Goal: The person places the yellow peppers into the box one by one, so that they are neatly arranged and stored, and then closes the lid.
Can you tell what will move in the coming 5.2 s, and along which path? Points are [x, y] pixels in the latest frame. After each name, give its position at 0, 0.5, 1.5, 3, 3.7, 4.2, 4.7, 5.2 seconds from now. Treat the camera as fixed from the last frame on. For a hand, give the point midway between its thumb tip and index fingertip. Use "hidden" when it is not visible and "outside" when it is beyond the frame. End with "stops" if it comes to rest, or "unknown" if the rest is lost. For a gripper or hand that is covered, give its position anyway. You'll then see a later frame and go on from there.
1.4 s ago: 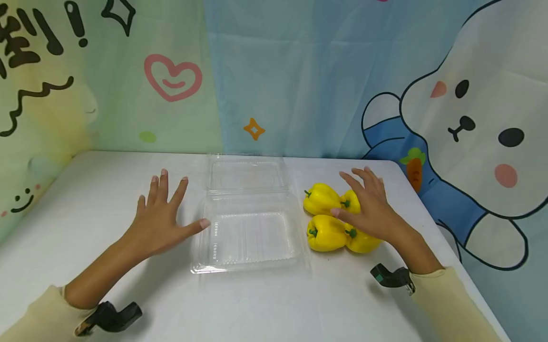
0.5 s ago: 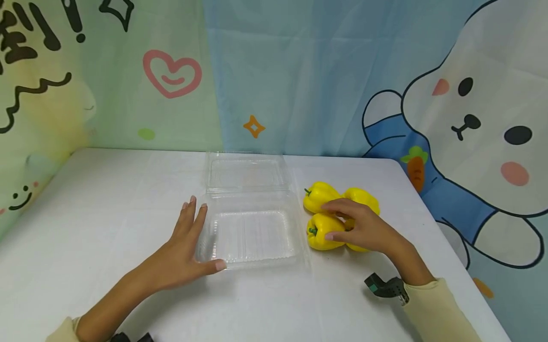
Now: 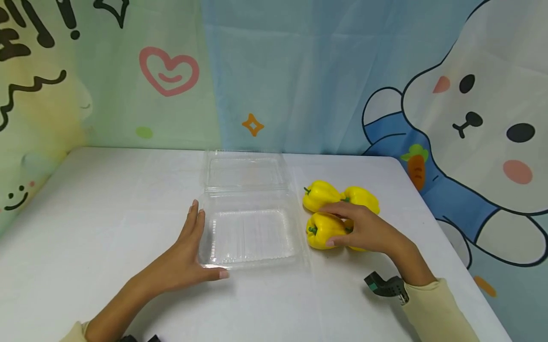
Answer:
yellow bell pepper: [326, 231] [327, 231] [327, 220] [302, 220] [285, 233] [285, 235] [282, 237] [281, 239]
right hand: [328, 226] [325, 228] [330, 217] [310, 216] [291, 227] [289, 228] [284, 232] [282, 234]

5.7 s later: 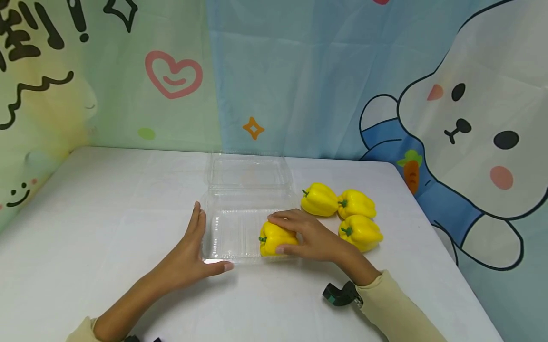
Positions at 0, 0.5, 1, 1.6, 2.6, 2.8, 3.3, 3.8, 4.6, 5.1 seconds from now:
yellow bell pepper: [320, 200] [320, 200] [320, 200] [320, 200] [320, 200] [320, 199] [318, 201] [315, 203] [317, 196] [315, 191]
right hand: [279, 232] [279, 233] [281, 229] [291, 214] [312, 192] [314, 191] [318, 195] [314, 197] [320, 188] [321, 185]

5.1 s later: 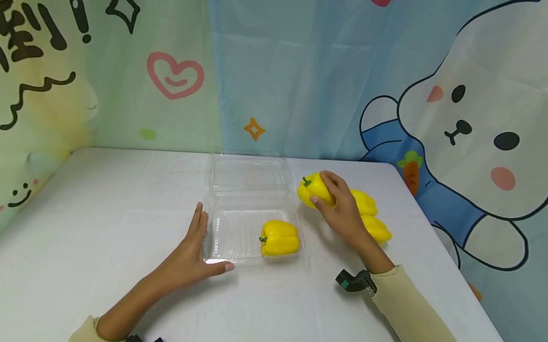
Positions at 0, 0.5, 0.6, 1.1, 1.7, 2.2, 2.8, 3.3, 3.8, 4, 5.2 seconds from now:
yellow bell pepper: [316, 191] [302, 195] [298, 197] [295, 199] [289, 202] [284, 202] [285, 200] [281, 202] [277, 202] [277, 203] [272, 206]
right hand: [321, 186] [312, 187] [308, 190] [304, 193] [299, 196] [291, 199] [291, 194] [285, 197] [281, 199] stops

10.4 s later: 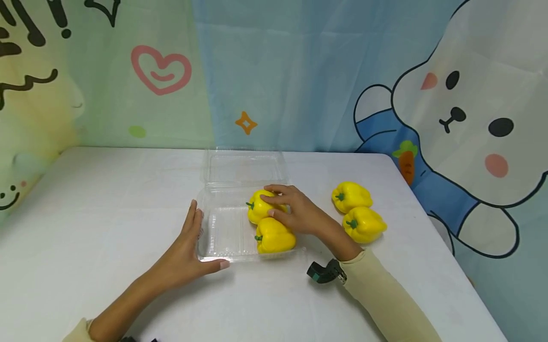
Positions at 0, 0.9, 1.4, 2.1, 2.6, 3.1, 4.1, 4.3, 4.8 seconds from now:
right hand: [273, 204] [272, 204] [273, 202] [278, 195] [295, 194] [312, 201] [365, 208] [370, 211] [374, 214]

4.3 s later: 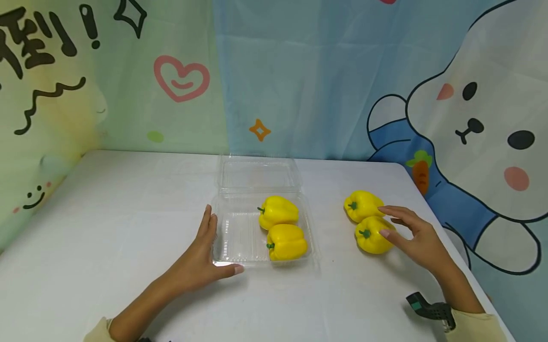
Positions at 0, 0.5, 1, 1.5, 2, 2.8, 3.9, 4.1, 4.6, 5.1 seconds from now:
yellow bell pepper: [375, 235] [375, 235] [376, 235] [377, 239] [377, 238] [363, 231] [340, 223] [334, 221] [320, 219] [306, 217]
right hand: [383, 220] [388, 223] [387, 228] [384, 231] [383, 232] [372, 224] [347, 216] [342, 215] [331, 214] [318, 211]

